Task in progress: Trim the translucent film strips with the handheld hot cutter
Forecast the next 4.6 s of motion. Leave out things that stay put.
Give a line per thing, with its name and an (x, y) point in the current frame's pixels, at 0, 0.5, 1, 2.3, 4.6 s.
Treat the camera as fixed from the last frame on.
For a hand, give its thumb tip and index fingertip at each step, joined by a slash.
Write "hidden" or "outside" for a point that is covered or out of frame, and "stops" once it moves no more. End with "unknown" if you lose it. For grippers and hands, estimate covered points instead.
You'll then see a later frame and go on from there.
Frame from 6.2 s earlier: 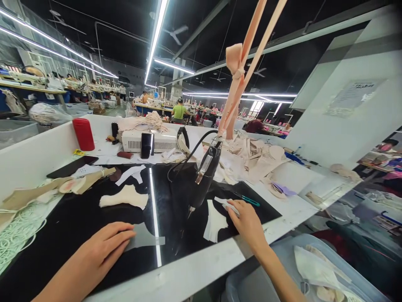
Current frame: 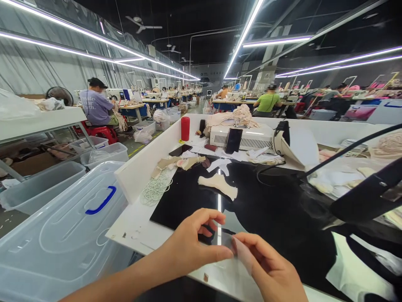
translucent film piece: (231, 224) (231, 224) (231, 224) (231, 227) (243, 237)
translucent film piece: (242, 254) (230, 240) (236, 232) (231, 231) hidden
left hand: (234, 255)/(227, 228) (240, 244)/(227, 248) (235, 231)/(231, 228) (223, 228)/(220, 231) (245, 254)/(236, 245)

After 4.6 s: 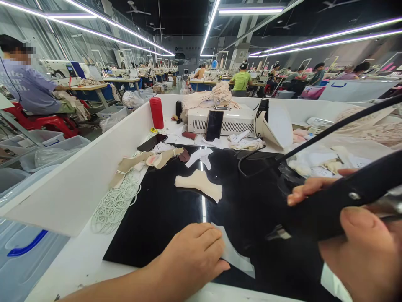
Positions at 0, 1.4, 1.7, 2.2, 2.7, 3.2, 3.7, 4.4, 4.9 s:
black handheld hot cutter: hidden (305, 183) (303, 181) (297, 177) (345, 198) (363, 216) (387, 230) (372, 227) (385, 240)
translucent film piece: (230, 251) (231, 250) (231, 250) (232, 250) (229, 246) (228, 247) (234, 252) (242, 260) (242, 260)
left hand: (233, 268)/(222, 254) (232, 266)/(221, 249) (234, 266)/(222, 248) (234, 266)/(224, 248) (232, 264)/(226, 245) (226, 261)/(226, 246) (237, 263)/(234, 247) (242, 261)/(240, 252) (240, 261)/(238, 254)

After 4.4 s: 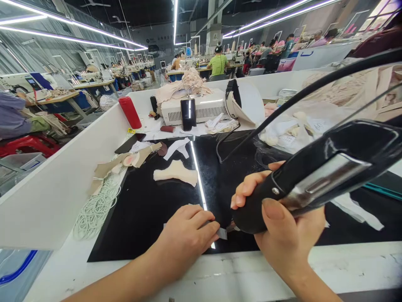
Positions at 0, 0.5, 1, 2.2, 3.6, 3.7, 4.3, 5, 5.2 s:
black handheld hot cutter: (311, 178) (319, 187) (277, 176) (198, 177) (200, 174) (205, 172) (221, 161) (212, 176) (207, 183)
translucent film piece: (220, 232) (221, 233) (196, 222) (185, 231) (193, 227) (195, 228) (199, 229) (192, 235) (188, 236)
left hand: (220, 233)/(220, 227) (219, 234)/(219, 228) (182, 235)/(185, 216) (169, 245)/(175, 235) (169, 247)/(176, 239) (171, 243)/(176, 239) (184, 251)/(195, 218) (181, 263)/(196, 216) (181, 264)/(196, 214)
right hand: (258, 194)/(271, 187) (266, 204)/(277, 178) (231, 197)/(247, 168) (169, 189)/(189, 168) (174, 192)/(198, 163) unknown

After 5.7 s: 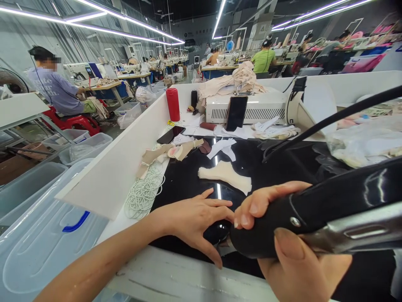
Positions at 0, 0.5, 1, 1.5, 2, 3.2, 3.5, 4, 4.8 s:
black handheld hot cutter: (327, 214) (328, 210) outside outside outside outside outside outside outside
translucent film piece: (226, 247) (226, 246) (235, 232) (240, 227) (245, 227) (246, 230) (246, 231) (251, 228) (256, 239)
left hand: (224, 270)/(246, 231) (222, 262)/(241, 230) (209, 241)/(227, 221) (221, 214)/(225, 218) (247, 239)/(248, 214) (260, 272)/(254, 220) (261, 272)/(256, 218) (254, 245)/(253, 220) (255, 256)/(265, 249)
right hand: (275, 220)/(276, 199) (268, 210)/(270, 197) (334, 186)/(353, 174) (321, 185)/(346, 174) (328, 180)/(355, 170) (321, 197)/(344, 186) (369, 228)/(368, 205) (365, 223)/(381, 208) (350, 219)/(363, 198)

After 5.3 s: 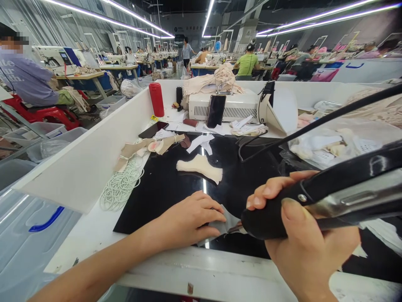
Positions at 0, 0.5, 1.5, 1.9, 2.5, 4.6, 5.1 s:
black handheld hot cutter: (330, 193) (334, 190) (321, 204) (326, 211) (393, 177) outside outside
translucent film piece: (226, 222) (228, 219) (226, 219) (224, 219) (231, 217) (221, 217) (207, 203)
left hand: (222, 234)/(232, 227) (215, 252)/(234, 238) (219, 248)/(234, 232) (219, 250)/(234, 233) (226, 251)/(238, 222) (215, 210)/(217, 211) (212, 195)/(203, 192)
right hand: (280, 194)/(294, 182) (288, 187)/(304, 175) (277, 208)/(286, 189) (271, 211)/(280, 191) (305, 177)/(324, 170) unknown

